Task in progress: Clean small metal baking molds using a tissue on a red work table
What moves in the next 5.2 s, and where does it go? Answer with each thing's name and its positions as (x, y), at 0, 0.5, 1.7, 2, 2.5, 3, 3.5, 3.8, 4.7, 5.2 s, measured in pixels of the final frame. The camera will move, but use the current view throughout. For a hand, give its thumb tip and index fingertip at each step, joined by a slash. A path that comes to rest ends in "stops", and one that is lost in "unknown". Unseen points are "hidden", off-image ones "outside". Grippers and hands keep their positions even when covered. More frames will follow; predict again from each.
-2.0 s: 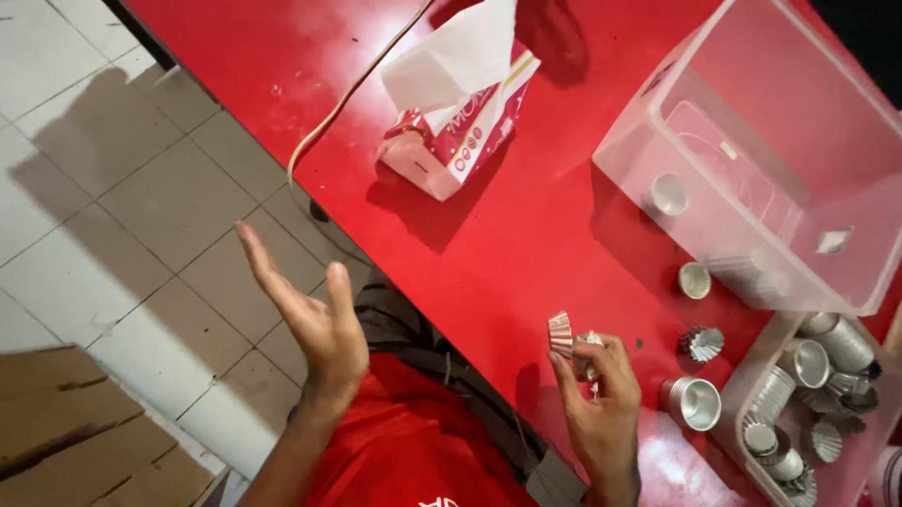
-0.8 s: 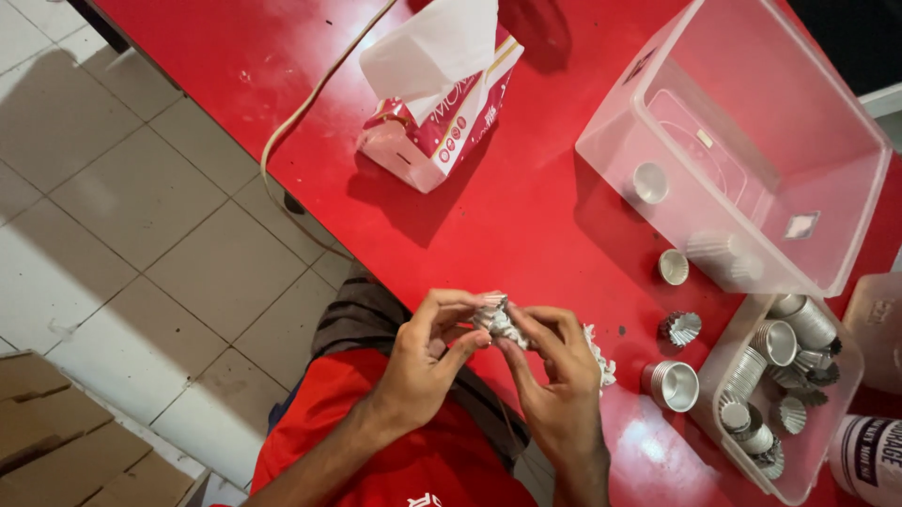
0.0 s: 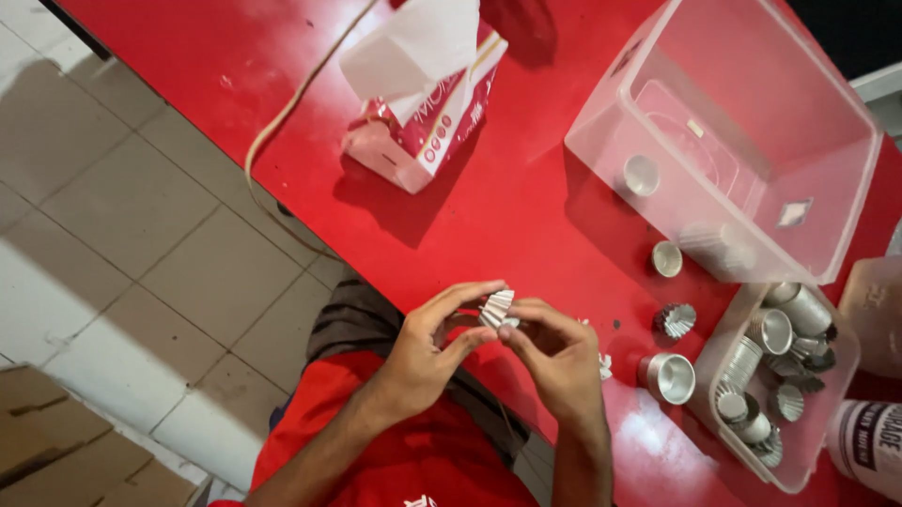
fluted metal baking mold: (496, 307) (502, 302) (467, 343) (460, 338) (459, 338) (466, 345) (462, 333) (466, 342) (471, 336) (470, 320)
crumpled white tissue: (509, 323) (522, 325) (501, 354) (519, 316) (494, 348) (516, 302) (493, 355) (497, 341) (493, 361) (497, 333)
left hand: (493, 330)/(499, 287) (502, 324)/(508, 282) (478, 358)/(482, 332) (473, 355)/(472, 328) (481, 357)/(473, 323) (489, 367)/(476, 328) (476, 361)/(470, 321) (493, 377)/(474, 321) (469, 319)/(471, 325) (464, 302)/(470, 304)
right hand: (500, 331)/(501, 314) (515, 336)/(514, 318) (504, 354)/(482, 340) (513, 324)/(507, 309) (481, 345)/(477, 338) (512, 301)/(509, 289) (487, 354)/(483, 346) (488, 341)/(482, 330) (488, 354)/(481, 342) (496, 335)/(485, 315)

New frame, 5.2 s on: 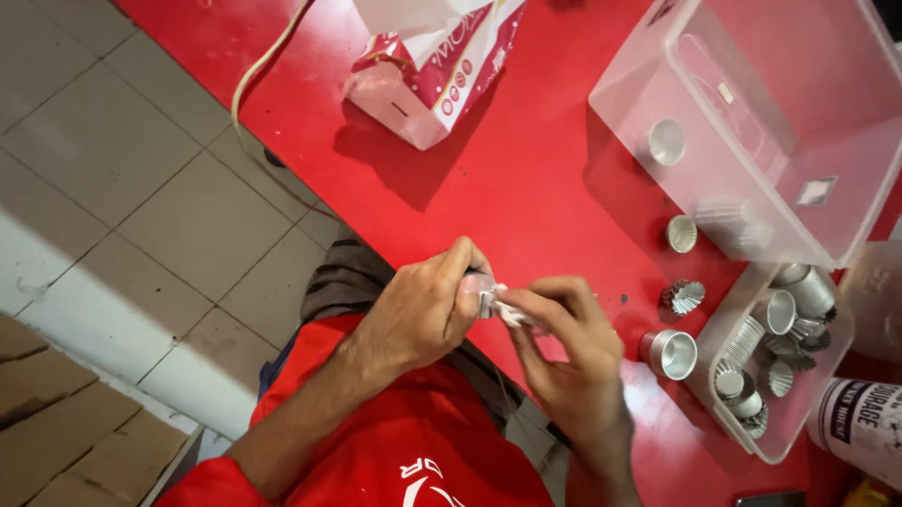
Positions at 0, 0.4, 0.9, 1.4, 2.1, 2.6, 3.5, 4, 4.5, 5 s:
fluted metal baking mold: (481, 296) (479, 272) (488, 294) (471, 272) (480, 270) (480, 282) (473, 268) stops
crumpled white tissue: (512, 313) (525, 326) (530, 298) (501, 333) (526, 303) (521, 292) (495, 303) (490, 311) (500, 329) (494, 281)
left hand: (477, 278)/(480, 278) (472, 259)/(478, 262) (485, 303)/(494, 296) (464, 274)/(466, 274) (473, 270)/(480, 264) (473, 281)/(495, 268) (468, 272)/(482, 258) (470, 274)/(481, 253) (467, 276)/(480, 258) (479, 279)/(494, 261)
right hand: (510, 314)/(501, 294) (520, 328)/(518, 314) (518, 299)/(519, 278) (509, 339)/(491, 321) (519, 306)/(520, 290) (507, 290)/(505, 275) (512, 305)/(493, 294) (500, 313)/(486, 304) (510, 334)/(496, 318) (505, 297)/(498, 274)

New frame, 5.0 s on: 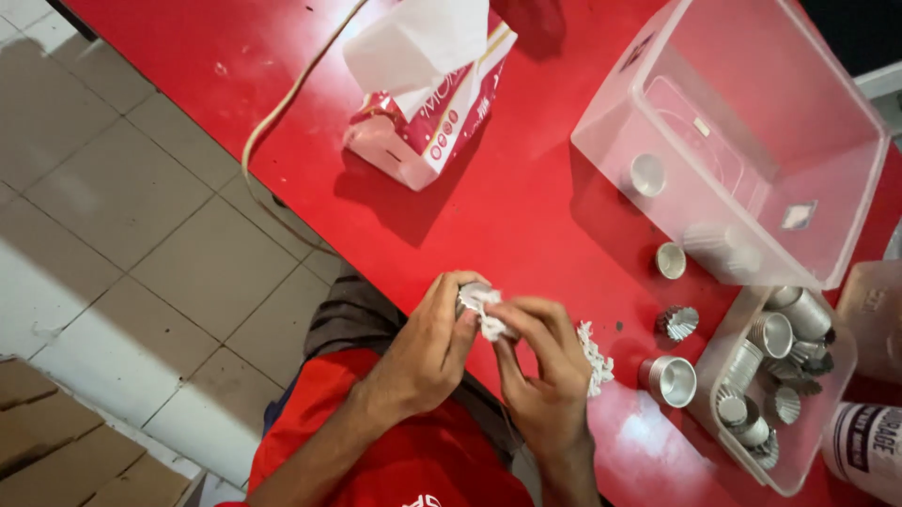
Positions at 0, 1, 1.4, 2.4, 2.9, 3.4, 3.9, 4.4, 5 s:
fluted metal baking mold: (472, 300) (499, 289) (513, 297) (483, 270) (500, 280) (504, 291) (522, 302) (509, 302) (492, 288)
crumpled white tissue: (488, 311) (511, 317) (513, 313) (522, 303) (539, 303) (598, 325) (536, 319) (553, 316) (556, 313)
left hand: (473, 309)/(488, 292) (492, 297)/(505, 273) (521, 311)/(522, 283) (460, 274)/(488, 266) (486, 288)/(509, 254) (472, 285)/(523, 265) (530, 327)/(538, 282) (493, 315)/(513, 264) (484, 307)/(500, 261)
right hand: (498, 326)/(490, 304) (514, 325)/(506, 305) (513, 320)/(507, 307) (524, 320)/(532, 305) (541, 314)/(551, 300) (601, 335)/(616, 317) (520, 327)/(520, 310) (557, 329)/(564, 313) (560, 327)/(556, 312)

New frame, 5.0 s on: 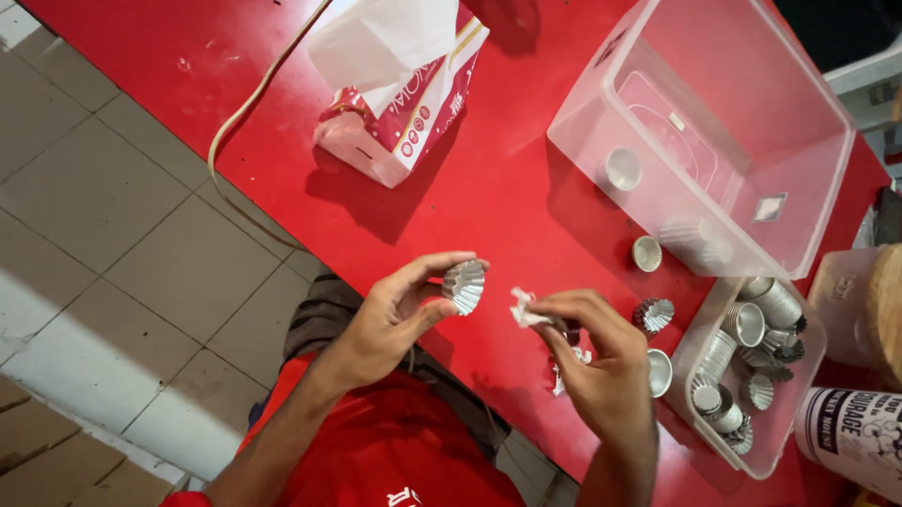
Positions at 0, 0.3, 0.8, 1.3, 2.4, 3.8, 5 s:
fluted metal baking mold: (464, 286) (475, 295) (469, 294) (482, 311) (473, 304) (489, 304) (519, 326)
crumpled white tissue: (528, 310) (522, 307) (512, 304) (501, 302) (498, 299) (509, 318) (520, 321)
left hand: (455, 305)/(472, 258) (471, 316)/(484, 272) (462, 314)/(467, 265) (481, 337)/(487, 288) (490, 328)/(485, 282) (490, 325)/(486, 279) (519, 353)/(527, 294)
right hand: (532, 323)/(528, 308) (484, 310)/(479, 297) (515, 311)/(514, 294) (492, 314)/(487, 279) (494, 312)/(480, 300) (504, 322)/(502, 300) (531, 333)/(529, 315)

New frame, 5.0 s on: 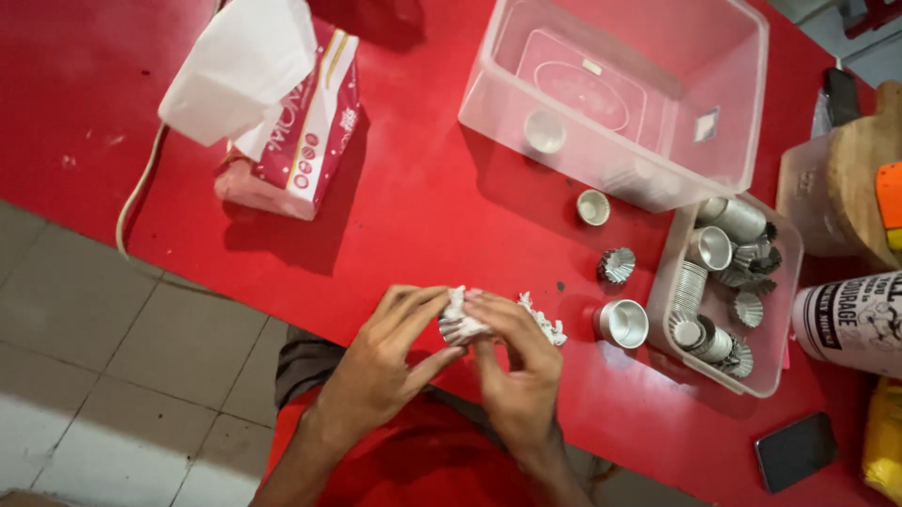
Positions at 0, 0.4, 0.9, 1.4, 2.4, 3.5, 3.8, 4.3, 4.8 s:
fluted metal baking mold: (457, 323) (484, 321) (554, 310) (584, 308) (625, 251) (641, 163) (634, 162) stops
crumpled white tissue: (467, 314) (498, 288) (487, 298) (476, 307) stops
left hand: (464, 348)/(456, 289) (495, 350)/(493, 296) (552, 332)/(568, 290) (585, 341)/(596, 282) (634, 281)/(638, 224) (630, 157)/(654, 163) (624, 149)/(646, 162) (643, 167)/(655, 152) (579, 282)/(618, 250)
right hand: (473, 326)/(464, 309) (512, 312)/(494, 281) (541, 330)/(551, 287) (573, 333)/(611, 291) (655, 328)/(657, 310) (632, 348)/(631, 334) (630, 349)/(631, 334) (632, 349)/(631, 336) (639, 350)/(640, 338)

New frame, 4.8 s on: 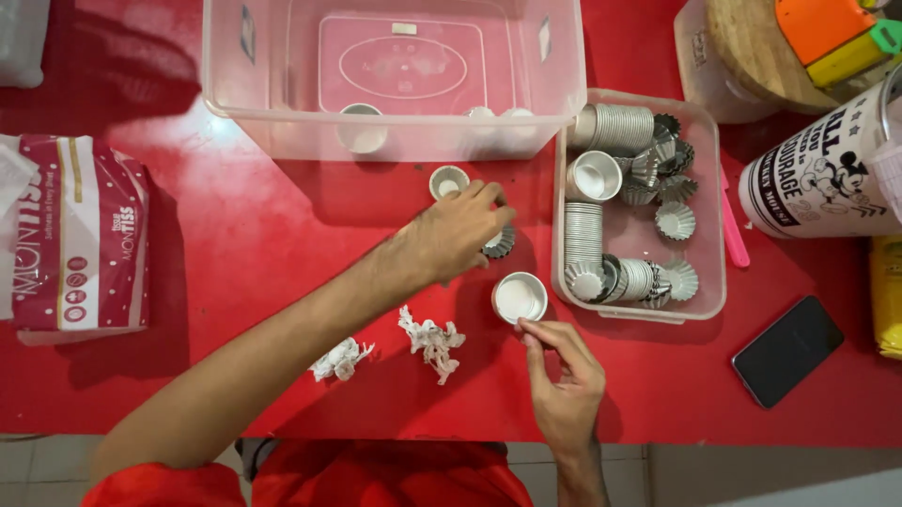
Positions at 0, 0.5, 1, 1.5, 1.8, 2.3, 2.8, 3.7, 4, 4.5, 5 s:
crumpled white tissue: (341, 361) (341, 361) (341, 361) hidden hidden hidden (329, 359) (250, 397) (257, 394) (306, 381) (246, 395)
fluted metal baking mold: (498, 239) (480, 222) (359, 328) (298, 391) (253, 409) (229, 415) (213, 417) (244, 407) (245, 409) (226, 408) (226, 424)
left hand: (481, 265)/(506, 218) (477, 249)/(486, 201) (372, 358)/(362, 299) (305, 427)/(278, 367) (271, 447)/(231, 378) (234, 464)/(220, 387) (243, 436)/(210, 389) (273, 420)/(263, 370) (280, 420)/(257, 372) (261, 421)/(235, 374) (269, 434)/(240, 392)
right hand: (526, 336)/(522, 322) (492, 349)/(487, 334) (414, 348)/(400, 300) (341, 387)/(333, 350) (296, 397)/(287, 364) (273, 397)/(251, 381) (339, 394)/(305, 364) (267, 416)/(247, 399) (261, 419)/(254, 415) (311, 383)/(319, 375) (260, 404)/(253, 409)

